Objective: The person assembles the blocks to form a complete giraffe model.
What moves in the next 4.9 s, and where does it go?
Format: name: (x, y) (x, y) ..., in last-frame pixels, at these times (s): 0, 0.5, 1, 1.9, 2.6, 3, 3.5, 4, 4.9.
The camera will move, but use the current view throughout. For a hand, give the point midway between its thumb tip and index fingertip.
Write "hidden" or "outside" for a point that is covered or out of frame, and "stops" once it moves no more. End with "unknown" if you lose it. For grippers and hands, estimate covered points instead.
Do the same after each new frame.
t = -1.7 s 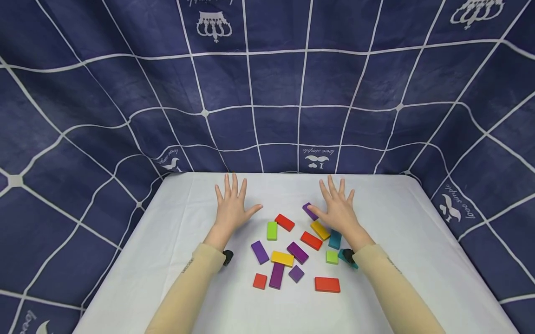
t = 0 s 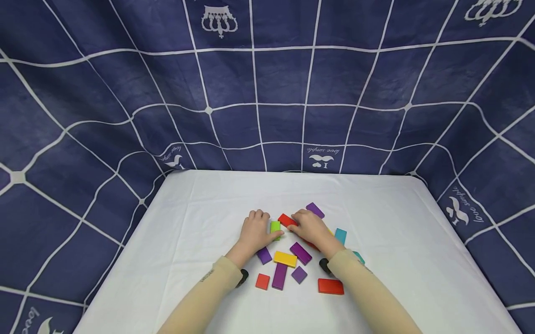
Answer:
lime green rectangular block: (276, 230) (276, 229) (279, 229) (281, 232) (282, 233) (287, 236) (290, 238) stops
red rectangular block: (287, 221) (288, 221) (295, 221) (308, 238) stops
left hand: (272, 228) (273, 234) (274, 235) (276, 236) (277, 237) (283, 240) (286, 242) (286, 243) (275, 259)
right hand: (287, 225) (287, 227) (295, 226) (308, 243) stops

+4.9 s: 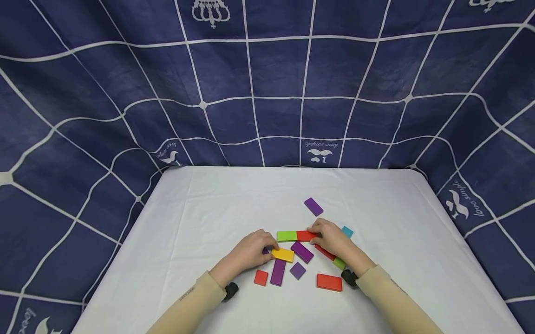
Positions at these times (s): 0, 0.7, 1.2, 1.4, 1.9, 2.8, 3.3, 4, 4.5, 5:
dark purple rectangular block: (302, 251) (302, 251) (302, 251) (302, 251) (302, 251) (302, 251) (302, 251) (302, 251) (309, 256) (312, 255)
left hand: (273, 257) (271, 253) (279, 252) (280, 252) (287, 247) stops
right hand: (307, 238) (307, 238) (307, 238) (307, 238) (307, 238) (308, 240) (308, 240) (311, 245) (311, 263) (313, 256)

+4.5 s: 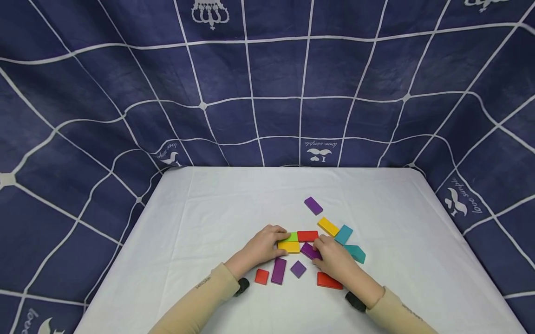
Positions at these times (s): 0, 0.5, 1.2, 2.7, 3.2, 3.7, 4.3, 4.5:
right hand: (311, 261) (314, 255) (309, 252) (305, 246) stops

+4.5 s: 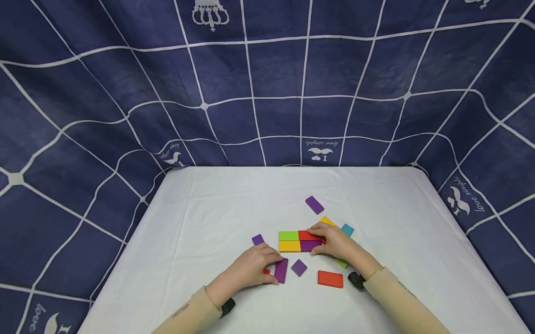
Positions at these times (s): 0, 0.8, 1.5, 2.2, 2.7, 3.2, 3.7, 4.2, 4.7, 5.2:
small red square block: (266, 272) (266, 272) (266, 272) (266, 272) (266, 272) (263, 274) (269, 281) (285, 288) (286, 288) (285, 281)
left hand: (279, 275) (282, 270) (284, 260) unknown

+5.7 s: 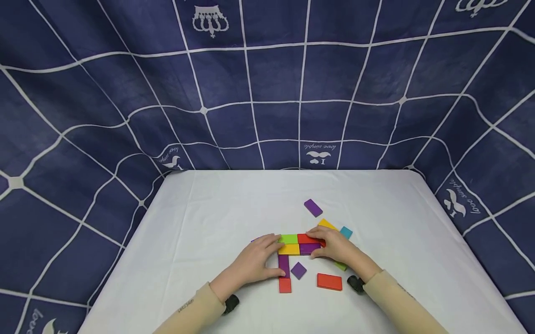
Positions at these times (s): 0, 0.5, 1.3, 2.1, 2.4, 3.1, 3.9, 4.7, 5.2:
red rectangular block: (329, 281) (329, 281) (329, 281) (329, 281) (327, 273) (321, 267) stops
small purple square block: (298, 270) (298, 270) (298, 270) (298, 270) (298, 270) (298, 270) (298, 270) (310, 272) (328, 291)
right hand: (306, 247) (306, 248) (306, 245) (325, 288) (321, 278) (320, 277) (308, 272) (305, 280) (325, 298)

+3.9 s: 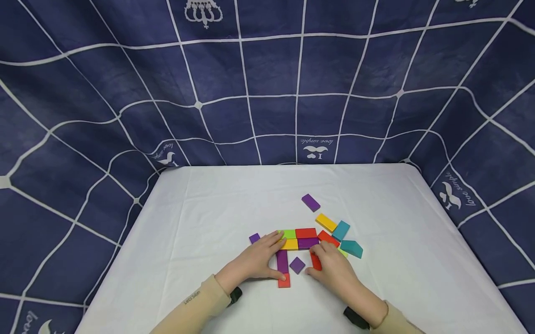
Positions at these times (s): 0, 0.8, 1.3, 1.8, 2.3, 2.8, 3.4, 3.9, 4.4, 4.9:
small purple square block: (297, 265) (308, 268) (327, 286) (323, 279) stops
right hand: (306, 267) (304, 276) (324, 293) (320, 287) (318, 284) (316, 274) (308, 247) (309, 250) (308, 252) (309, 264)

